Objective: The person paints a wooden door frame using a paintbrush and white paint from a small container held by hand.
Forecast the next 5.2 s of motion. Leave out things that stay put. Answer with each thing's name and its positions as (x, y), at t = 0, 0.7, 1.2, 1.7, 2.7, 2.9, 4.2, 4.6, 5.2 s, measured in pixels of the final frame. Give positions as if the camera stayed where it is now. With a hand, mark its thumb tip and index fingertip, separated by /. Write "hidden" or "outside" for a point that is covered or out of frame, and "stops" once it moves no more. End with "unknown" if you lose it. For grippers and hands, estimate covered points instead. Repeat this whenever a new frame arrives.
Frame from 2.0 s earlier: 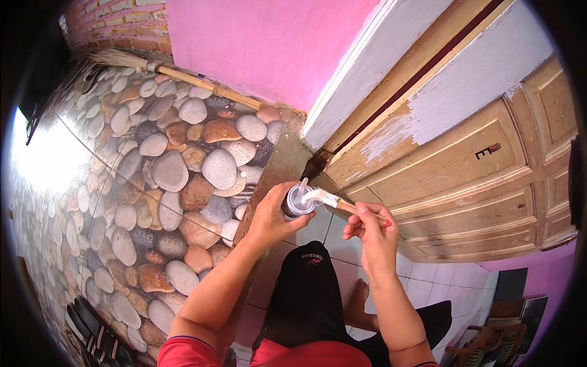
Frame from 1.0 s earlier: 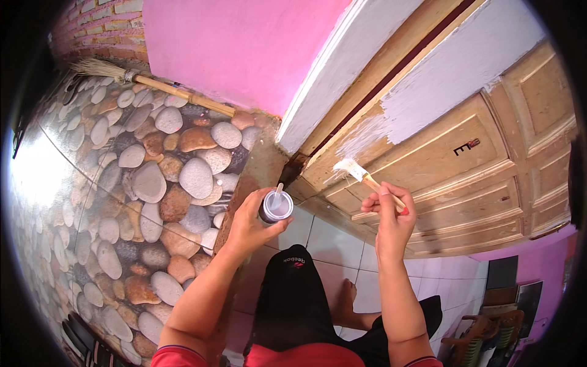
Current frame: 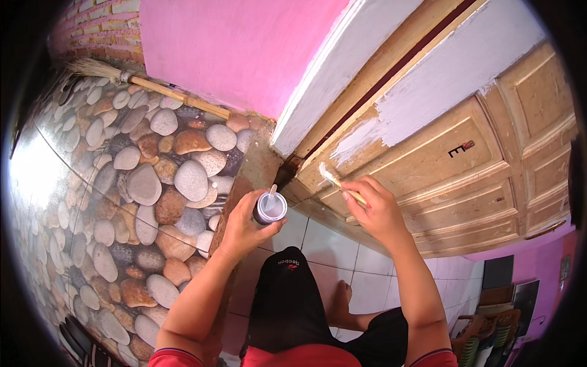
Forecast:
wooden-handled paintbrush: (343, 187) (354, 173) (377, 162) (374, 170) (362, 164) (412, 132) (406, 146) (448, 116) (345, 198)
right hand: (348, 197)/(347, 187) (360, 184)/(359, 172) (388, 171)/(389, 158) (384, 185)/(385, 172) (368, 177)/(367, 164) (419, 147)/(420, 133) (415, 161)/(416, 145) (459, 137)/(460, 119) (350, 207)/(349, 196)

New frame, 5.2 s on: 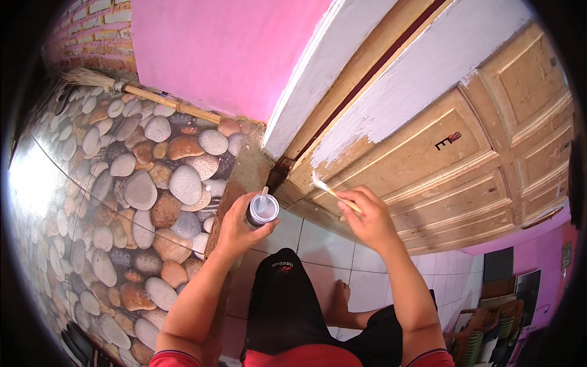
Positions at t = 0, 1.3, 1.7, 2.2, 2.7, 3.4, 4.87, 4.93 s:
wooden-handled paintbrush: (337, 195) (319, 187) (326, 184) (352, 163) (360, 166) (401, 157) (318, 217) (315, 217)
right hand: (342, 204)/(340, 193) (323, 197)/(322, 188) (333, 195)/(334, 183) (358, 178)/(360, 163) (365, 182)/(367, 168) (404, 175)/(412, 157) (331, 223)/(330, 217) (326, 221)/(326, 216)

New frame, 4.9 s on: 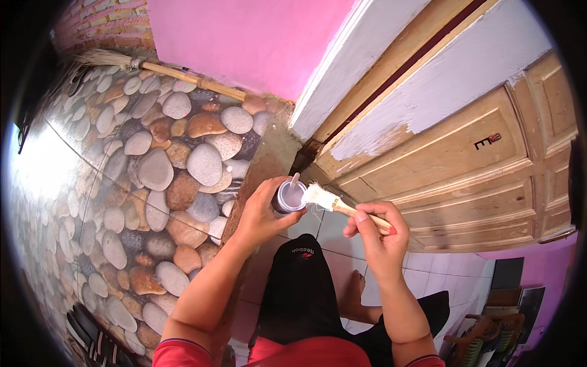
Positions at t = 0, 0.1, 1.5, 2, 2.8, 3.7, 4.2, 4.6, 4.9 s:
wooden-handled paintbrush: (347, 209) (344, 209) (343, 199) (386, 177) (398, 164) (439, 166) (438, 148) (410, 162) (428, 168)
right hand: (361, 216)/(360, 210) (355, 214)/(355, 208) (368, 202)/(358, 203) (393, 187)/(395, 179) (403, 182)/(404, 170) (440, 182)/(445, 172) (439, 168)/(442, 156) (414, 180)/(416, 169) (437, 184)/(442, 173)

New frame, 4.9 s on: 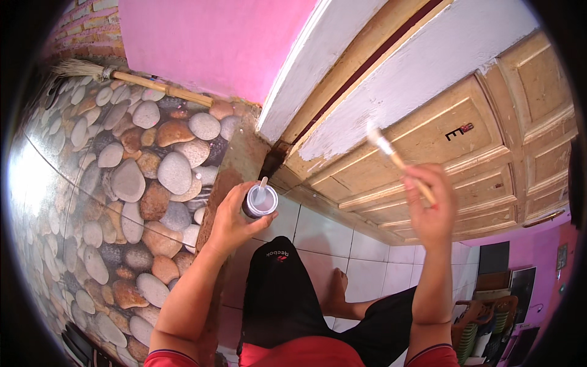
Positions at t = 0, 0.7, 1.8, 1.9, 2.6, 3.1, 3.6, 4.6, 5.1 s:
wooden-handled paintbrush: (399, 162) (370, 176) (359, 174) (344, 183) (319, 192) (334, 197) (315, 190) (348, 175) (302, 188)
right hand: (410, 177)/(414, 166) (384, 188)/(386, 177) (359, 187)/(363, 178) (349, 195)/(352, 186) (326, 203)/(326, 196) (340, 204)/(338, 196) (321, 197)/(317, 194) (352, 196)/(351, 182) (309, 197)/(307, 190)

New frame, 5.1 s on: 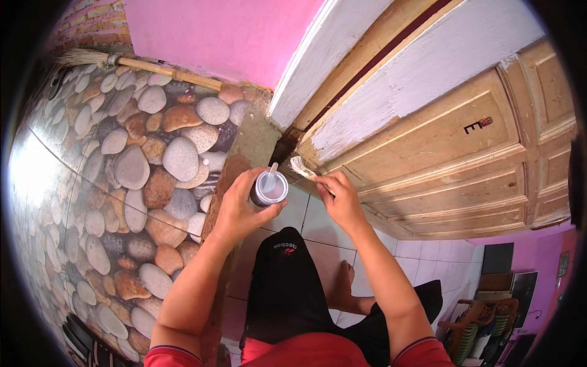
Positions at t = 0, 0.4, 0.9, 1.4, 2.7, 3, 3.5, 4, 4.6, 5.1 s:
wooden-handled paintbrush: (314, 177) (338, 163) (320, 180) (325, 172) (358, 172) (405, 151) (410, 152) (421, 151) (421, 156) (401, 163)
right hand: (320, 186)/(319, 180) (343, 173)/(342, 166) (326, 192)/(325, 184) (330, 182)/(329, 175) (369, 180)/(370, 172) (406, 168)/(409, 157) (412, 168)/(414, 157) (424, 167)/(427, 155) (426, 172)/(429, 159) (405, 178)/(407, 166)

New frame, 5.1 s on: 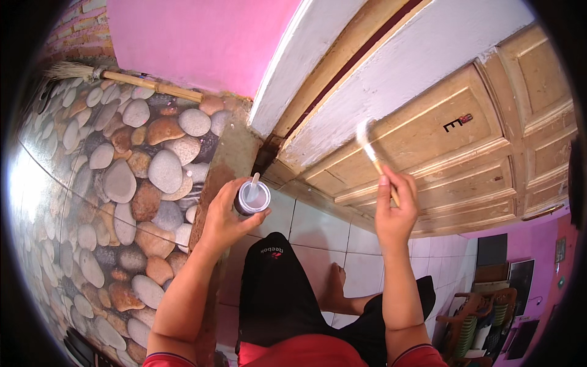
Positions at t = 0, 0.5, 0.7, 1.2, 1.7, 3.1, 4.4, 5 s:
wooden-handled paintbrush: (379, 165) (352, 177) (343, 187) (308, 208) (296, 210) (302, 207) (312, 179) (305, 181)
right hand: (384, 179)/(386, 168) (356, 187)/(358, 178) (352, 197)/(352, 190) (322, 219)/(316, 208) (306, 216)/(303, 211) (321, 201)/(311, 210) (319, 185)/(318, 187) (312, 190)/(314, 181)

